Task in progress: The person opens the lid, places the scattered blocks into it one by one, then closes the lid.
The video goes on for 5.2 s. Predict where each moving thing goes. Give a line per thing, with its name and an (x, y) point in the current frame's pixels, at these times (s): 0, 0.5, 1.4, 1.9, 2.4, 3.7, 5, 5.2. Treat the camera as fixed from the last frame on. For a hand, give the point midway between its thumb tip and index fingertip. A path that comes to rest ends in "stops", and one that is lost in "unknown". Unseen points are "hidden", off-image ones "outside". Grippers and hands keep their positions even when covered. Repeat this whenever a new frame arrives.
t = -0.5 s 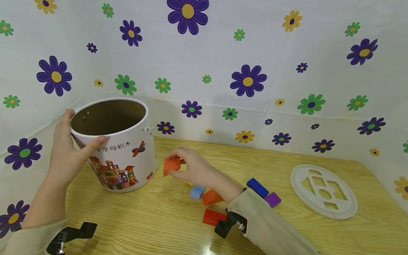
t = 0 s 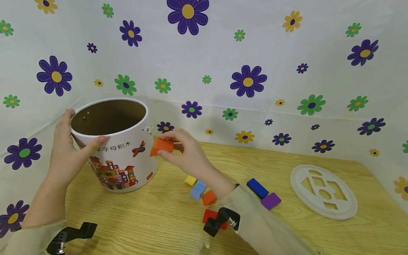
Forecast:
orange triangular block: (161, 147) (149, 126) (134, 119) hidden hidden hidden hidden hidden
right hand: (163, 145) (152, 124) (138, 117) (138, 119) (142, 127) (183, 162) (188, 180) (189, 180)

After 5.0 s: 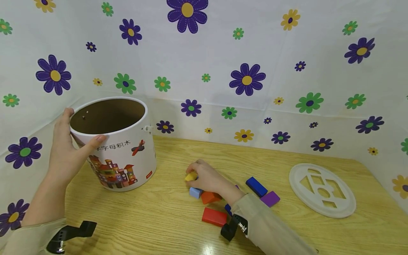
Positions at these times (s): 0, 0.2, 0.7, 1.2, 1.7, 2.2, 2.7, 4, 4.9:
small yellow block: (191, 177) (190, 177) (190, 171) (180, 164) (168, 151) (157, 140) (142, 123) hidden hidden
right hand: (188, 178) (188, 178) (187, 171) (177, 164) (166, 150) (158, 140) (144, 125) (132, 121) (155, 144)

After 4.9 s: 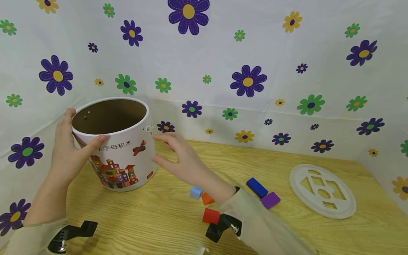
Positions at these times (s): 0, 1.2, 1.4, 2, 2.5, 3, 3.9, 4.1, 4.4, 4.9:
light blue arch block: (196, 192) (200, 186) (200, 186) (199, 186) (197, 185) (193, 183) (180, 170) (175, 163) (164, 153) (146, 136)
right hand: (156, 146) (193, 180) (194, 183) (198, 183) (195, 183) (192, 181) (181, 170) (175, 164) (165, 154) (149, 136)

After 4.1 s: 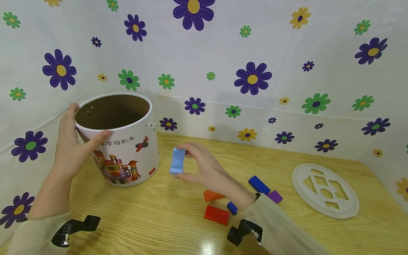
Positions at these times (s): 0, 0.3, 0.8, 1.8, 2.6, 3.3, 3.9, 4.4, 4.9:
light blue arch block: (178, 161) (168, 151) (149, 133) (139, 113) hidden hidden hidden hidden hidden
right hand: (178, 161) (168, 151) (152, 132) (137, 110) (153, 142) (190, 176) (208, 188) (210, 191) (211, 193)

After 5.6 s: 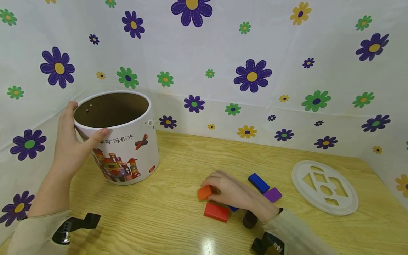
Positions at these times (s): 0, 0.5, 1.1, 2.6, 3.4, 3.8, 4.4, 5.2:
orange triangular block: (205, 192) (193, 190) (174, 169) (131, 117) hidden hidden hidden hidden
right hand: (206, 192) (195, 189) (178, 168) (133, 113) (138, 122) (153, 142) (184, 180) (209, 209)

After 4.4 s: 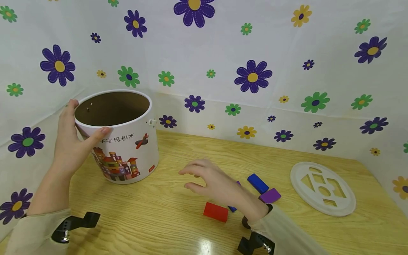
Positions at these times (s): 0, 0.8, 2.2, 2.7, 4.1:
red rectangular block: (216, 212) (213, 211) (204, 200) (197, 189) (162, 121)
right hand: (184, 179) (209, 208) (205, 199) (201, 188) (173, 122)

